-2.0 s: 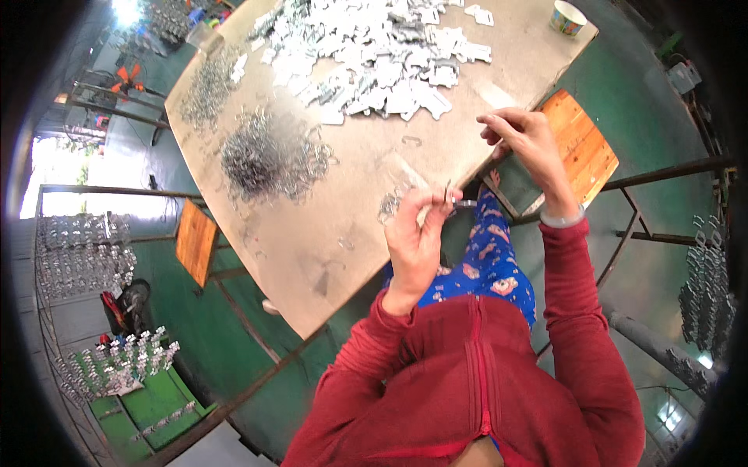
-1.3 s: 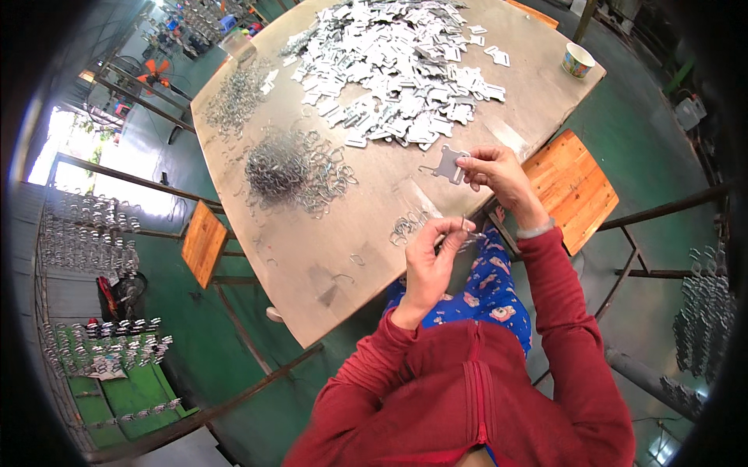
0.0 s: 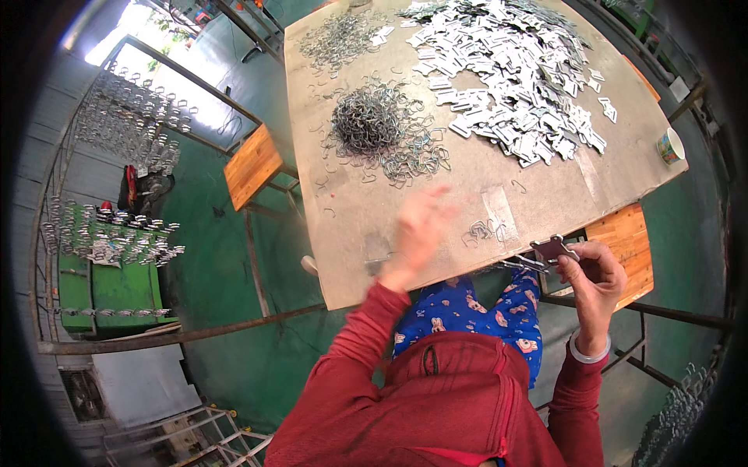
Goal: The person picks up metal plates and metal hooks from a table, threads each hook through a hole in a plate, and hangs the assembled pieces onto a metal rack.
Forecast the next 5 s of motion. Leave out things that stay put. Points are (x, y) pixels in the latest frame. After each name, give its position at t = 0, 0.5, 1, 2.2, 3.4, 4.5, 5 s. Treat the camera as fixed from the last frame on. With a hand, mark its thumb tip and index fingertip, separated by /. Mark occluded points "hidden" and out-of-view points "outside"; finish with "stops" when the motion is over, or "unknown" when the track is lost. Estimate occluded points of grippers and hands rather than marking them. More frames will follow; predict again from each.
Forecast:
chain of hooked metal plates: (526, 264) (529, 271) (533, 277) (541, 270) (672, 411) hidden hidden
flat metal plate: (552, 250) (561, 250) (572, 260) (558, 250) hidden hidden hidden
wire hook: hidden hidden (472, 229) (569, 228) hidden hidden hidden
left hand: (450, 209)/(446, 190) (380, 191)/(381, 188) (466, 238)/(463, 231) (563, 241)/(564, 236) unknown
right hand: (564, 257)/(569, 252) (571, 257)/(577, 251) (581, 269)/(587, 262) (568, 257)/(571, 253) unknown

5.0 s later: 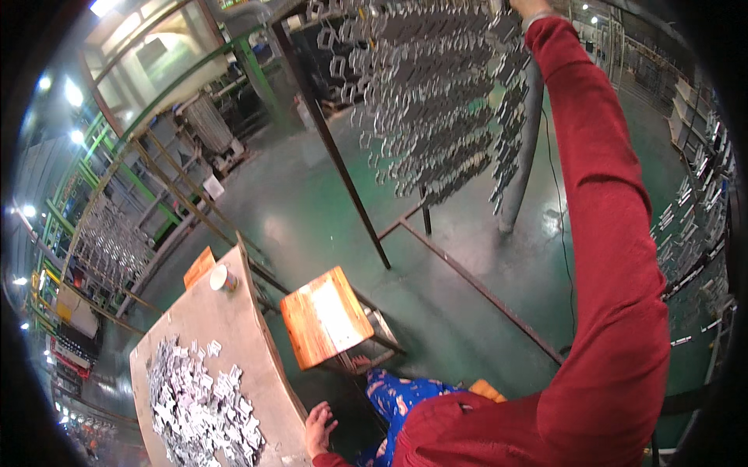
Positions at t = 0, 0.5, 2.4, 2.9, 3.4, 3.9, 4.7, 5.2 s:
flat metal plate: hidden hidden (280, 409) (295, 438) (286, 446) (299, 450) (291, 449) (299, 449)
flat metal plate: hidden hidden (258, 437) (258, 437) (258, 437) (271, 433) (266, 443) (275, 445)
wire hook: hidden hidden (281, 466) (285, 438) (274, 452) (288, 453) hidden hidden
left hand: (326, 411)/(325, 404) (347, 423)/(349, 421) (280, 466)/(280, 465) (281, 442)/(283, 439) (280, 452)/(281, 450) (292, 454)/(291, 453) (290, 462)/(283, 463) outside
right hand: outside (323, 223)/(323, 213) (272, 408)/(270, 404) (293, 428)/(291, 429) (285, 427)/(281, 425) (277, 431)/(271, 420) (271, 434)/(268, 426) (281, 434)/(278, 426)

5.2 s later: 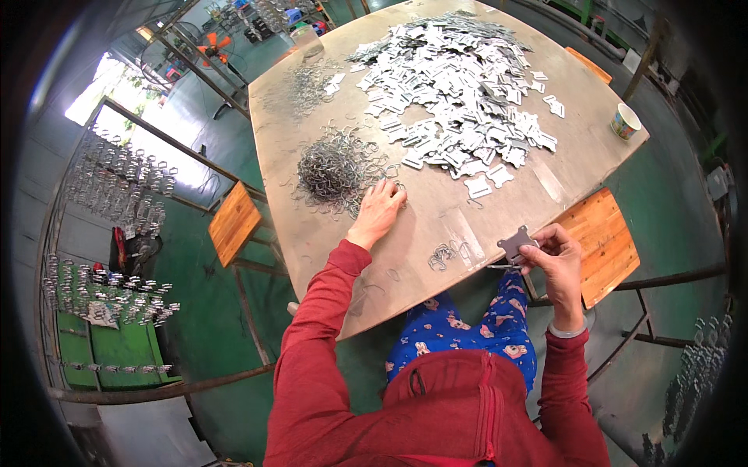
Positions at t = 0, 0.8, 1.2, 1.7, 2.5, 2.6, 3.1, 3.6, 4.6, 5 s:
flat metal plate: (503, 267) (500, 288) (499, 295) (500, 293) (502, 290) (495, 289) (488, 278) (493, 284) (503, 297) (488, 300)
flat metal plate: (517, 244) (514, 267) (509, 280) (513, 276) hidden hidden hidden hidden hidden hidden
flat metal plate: (477, 186) (477, 186) (477, 186) (477, 186) (476, 187) (475, 186) (494, 222) (504, 233) (524, 283) (511, 280)
wire hook: (397, 187) (459, 228) (508, 260) (510, 256) (498, 272) (493, 272) (487, 257) (494, 257) hidden hidden
left hand: (398, 201)/(399, 200) (452, 226)/(455, 221) (507, 263)/(507, 261) (506, 259)/(510, 260) (494, 280)/(492, 275) (489, 278)/(489, 273) (483, 263)/(484, 261) (490, 263)/(489, 256) (338, 215)/(341, 209) (348, 286)/(347, 281)
right hand: (525, 246)/(534, 240) (518, 272)/(528, 267) (511, 284)/(519, 282) (513, 281)/(519, 279) (476, 194)/(487, 181) (474, 194)/(488, 180) (497, 223)/(496, 212) (510, 236)/(511, 222) (540, 277)/(544, 268) (529, 275)/(530, 267)

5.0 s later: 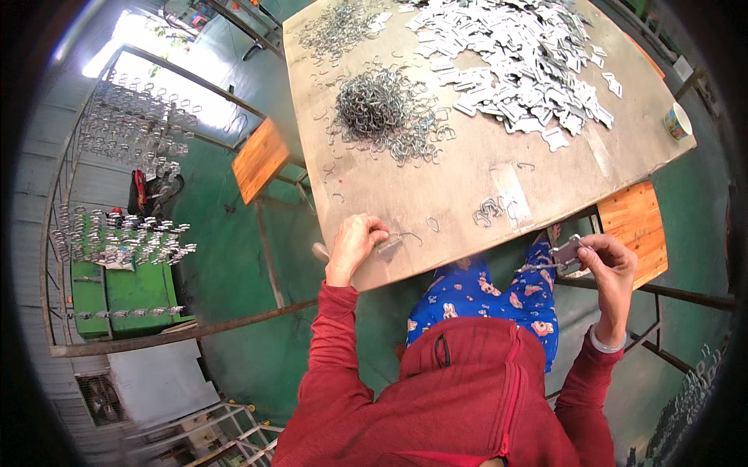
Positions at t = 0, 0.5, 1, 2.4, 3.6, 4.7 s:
flat metal plate: (534, 269) (557, 249) (543, 264) hidden (543, 247) (549, 259)
flat metal plate: (567, 251) (580, 239) (565, 249) hidden hidden hidden
flat metal plate: (555, 139) (555, 139) (555, 139) (548, 135) (576, 228) (570, 246)
wire hook: hidden hidden (536, 235) (561, 253) hidden hidden
left hand: (381, 232)/(380, 226) (417, 166)/(411, 162) (529, 218)/(531, 214) (552, 254)/(556, 249) (479, 162)/(475, 154) (491, 181)/(494, 179)
right hand: (579, 250)/(582, 242) (585, 241)/(585, 235) (563, 250)/(561, 243) (544, 128)/(547, 132) (577, 234)/(594, 227) (574, 251)/(579, 239)

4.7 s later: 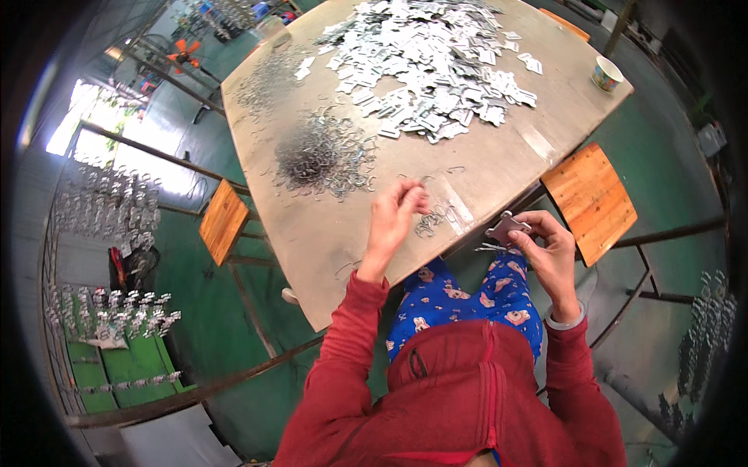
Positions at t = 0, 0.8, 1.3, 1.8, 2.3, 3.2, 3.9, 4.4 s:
flat metal plate: (491, 248) (510, 244) hidden hidden hidden (493, 247) (507, 238) (519, 246)
flat metal plate: (506, 229) (524, 227) hidden hidden hidden hidden hidden hidden
flat metal plate: hidden hidden (492, 106) (496, 176) (503, 201) (500, 219) (510, 231) hidden
wire hook: (425, 182) (505, 222) (513, 243) (501, 210) (501, 225) hidden hidden hidden
wire hook: hidden hidden hidden hidden hidden (443, 184) (494, 215) (512, 240)
left hand: (419, 192)/(423, 189) (499, 234)/(502, 228) (503, 247)/(505, 243) (494, 226)/(497, 219) (500, 240)/(501, 234) (437, 191)/(437, 187) (493, 226)/(494, 220) (508, 249)/(507, 245)
right hand: (514, 232)/(516, 219) (524, 232)/(525, 225) (493, 122)/(482, 117) (506, 173)/(507, 163) (511, 203)/(517, 187) (509, 223)/(514, 208) (522, 230)/(520, 219) (519, 85)/(516, 86)

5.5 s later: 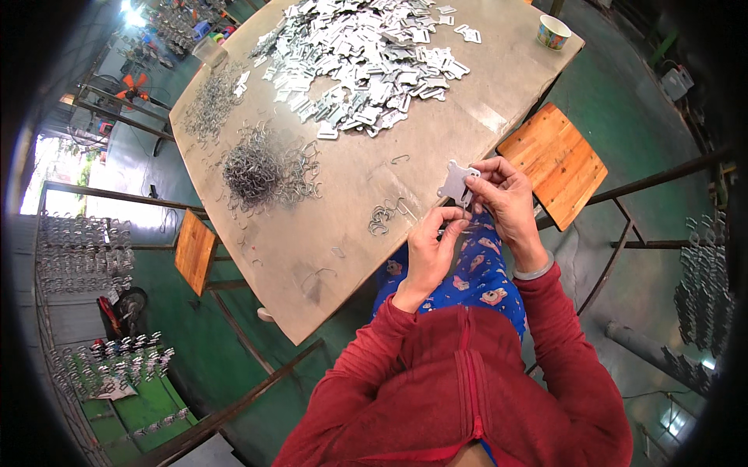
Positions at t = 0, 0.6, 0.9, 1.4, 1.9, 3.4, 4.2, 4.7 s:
flat metal plate: hidden hidden (431, 225) (435, 232) (456, 224) hidden hidden hidden
flat metal plate: (458, 183) (449, 204) (445, 209) (444, 197) (462, 182) hidden hidden hidden
flat metal plate: hidden hidden hidden hidden hidden (447, 76) (447, 162) (458, 186)
wire hook: hidden hidden hidden (286, 164) (397, 163) (480, 213) (465, 202) (465, 209)
left hand: (461, 222)/(460, 216) (455, 234)/(451, 223) (341, 191)/(337, 186) (296, 171)/(294, 171) (383, 168)/(390, 164) (467, 219)/(470, 214) (459, 209)/(462, 206) (466, 213)/(453, 211)
right hand: (469, 177)/(472, 168) (465, 201)/(469, 191) (462, 209)/(466, 198) (465, 198)/(467, 189) (480, 182)/(481, 174) (441, 82)/(440, 77) (457, 160)/(460, 146) (473, 189)/(479, 169)

